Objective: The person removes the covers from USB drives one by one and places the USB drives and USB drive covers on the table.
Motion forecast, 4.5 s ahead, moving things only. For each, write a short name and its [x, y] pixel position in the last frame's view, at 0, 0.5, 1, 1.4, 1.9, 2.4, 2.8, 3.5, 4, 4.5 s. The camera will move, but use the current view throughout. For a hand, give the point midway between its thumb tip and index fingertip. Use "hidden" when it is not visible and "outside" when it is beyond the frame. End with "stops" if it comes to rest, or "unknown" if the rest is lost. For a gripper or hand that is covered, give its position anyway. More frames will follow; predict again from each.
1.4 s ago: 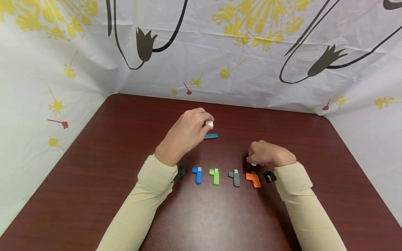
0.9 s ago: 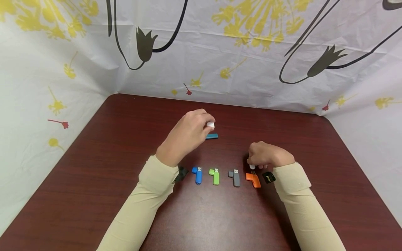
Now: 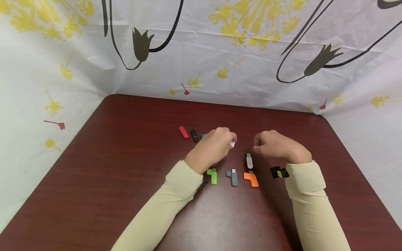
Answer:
white USB drive cover: [232, 144] [242, 154] hidden hidden hidden [244, 157] stops
teal USB drive: [210, 136] [210, 136] [210, 136] [210, 136] [210, 136] [210, 136] [210, 136] [210, 136] [210, 136] [202, 139]
left hand: [238, 147] [244, 154] [247, 155] [248, 154] [250, 154] [245, 152] [227, 139] [207, 119] stops
right hand: [258, 151] [261, 149] [261, 149] [262, 150] [262, 150] [262, 149] [259, 142] [239, 135] [209, 136] [207, 137]

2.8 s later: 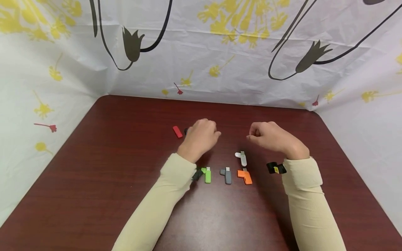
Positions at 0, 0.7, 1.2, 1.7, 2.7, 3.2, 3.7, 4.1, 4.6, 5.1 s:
teal USB drive: [204, 134] [204, 134] [204, 134] [197, 138] [209, 130] [213, 123] [215, 122] [216, 123] [218, 124] [219, 123]
teal USB drive cover: [197, 135] [197, 135] [197, 135] [200, 135] [207, 136] [204, 126] [205, 122] [206, 122] [209, 123] [210, 123]
left hand: [220, 137] [200, 117] [199, 117] [199, 117] [201, 121] [211, 129] [213, 124] [214, 125] stops
right hand: [253, 139] [232, 132] [203, 134] [201, 136] [212, 131] [218, 124] [220, 124] [218, 126] [221, 126] [222, 125]

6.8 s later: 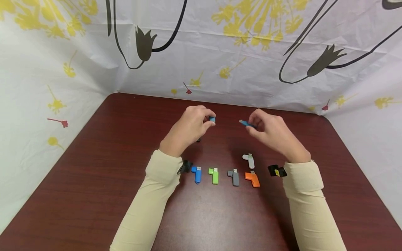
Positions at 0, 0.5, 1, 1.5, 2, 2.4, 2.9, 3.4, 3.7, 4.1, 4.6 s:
teal USB drive: [246, 124] hidden hidden hidden hidden hidden [234, 162] stops
teal USB drive cover: [212, 120] [214, 121] [215, 122] [216, 123] [220, 128] [223, 131] [229, 148] [230, 156] stops
left hand: [219, 122] [220, 123] [221, 124] [222, 125] [226, 131] [229, 134] [231, 150] [231, 158] [232, 158] [232, 158] [224, 133]
right hand: [253, 127] [242, 149] [238, 159] [238, 162] [238, 164] [238, 163] [246, 150] [248, 146] stops

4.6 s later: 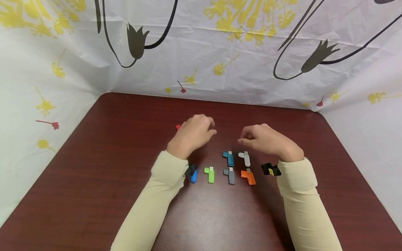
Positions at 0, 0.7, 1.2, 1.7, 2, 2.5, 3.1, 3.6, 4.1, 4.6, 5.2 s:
black USB drive: [191, 132] [191, 132] [191, 132] [191, 134] [194, 135] [196, 135] [212, 120] [215, 119] [216, 119] stops
black USB drive cover: [193, 138] [193, 138] [193, 138] [190, 138] [188, 137] [190, 135] [203, 120] [206, 118] [207, 118] stops
left hand: [219, 131] [203, 115] [198, 113] [197, 113] [198, 113] [198, 114] [204, 116] [211, 120] [214, 121] stops
right hand: [243, 143] [223, 135] [194, 129] [193, 132] [197, 134] [200, 135] [214, 121] [218, 120] stops

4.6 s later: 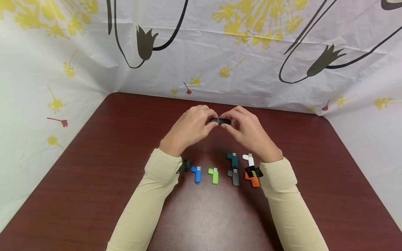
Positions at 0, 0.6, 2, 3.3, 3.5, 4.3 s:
right hand: [224, 123] [227, 123] [233, 120] [222, 147] [220, 152] [219, 159]

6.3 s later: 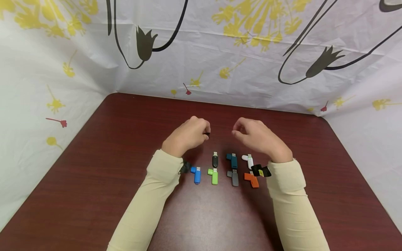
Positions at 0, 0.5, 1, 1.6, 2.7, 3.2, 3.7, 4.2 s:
black USB drive cover: [207, 134] [209, 144] [211, 155] stops
left hand: [213, 136] [214, 153] [212, 155] [213, 156] [199, 115] [192, 108] stops
right hand: [237, 133] [244, 129] [243, 131] [243, 131] [227, 128] [197, 123] [187, 129] [190, 132]

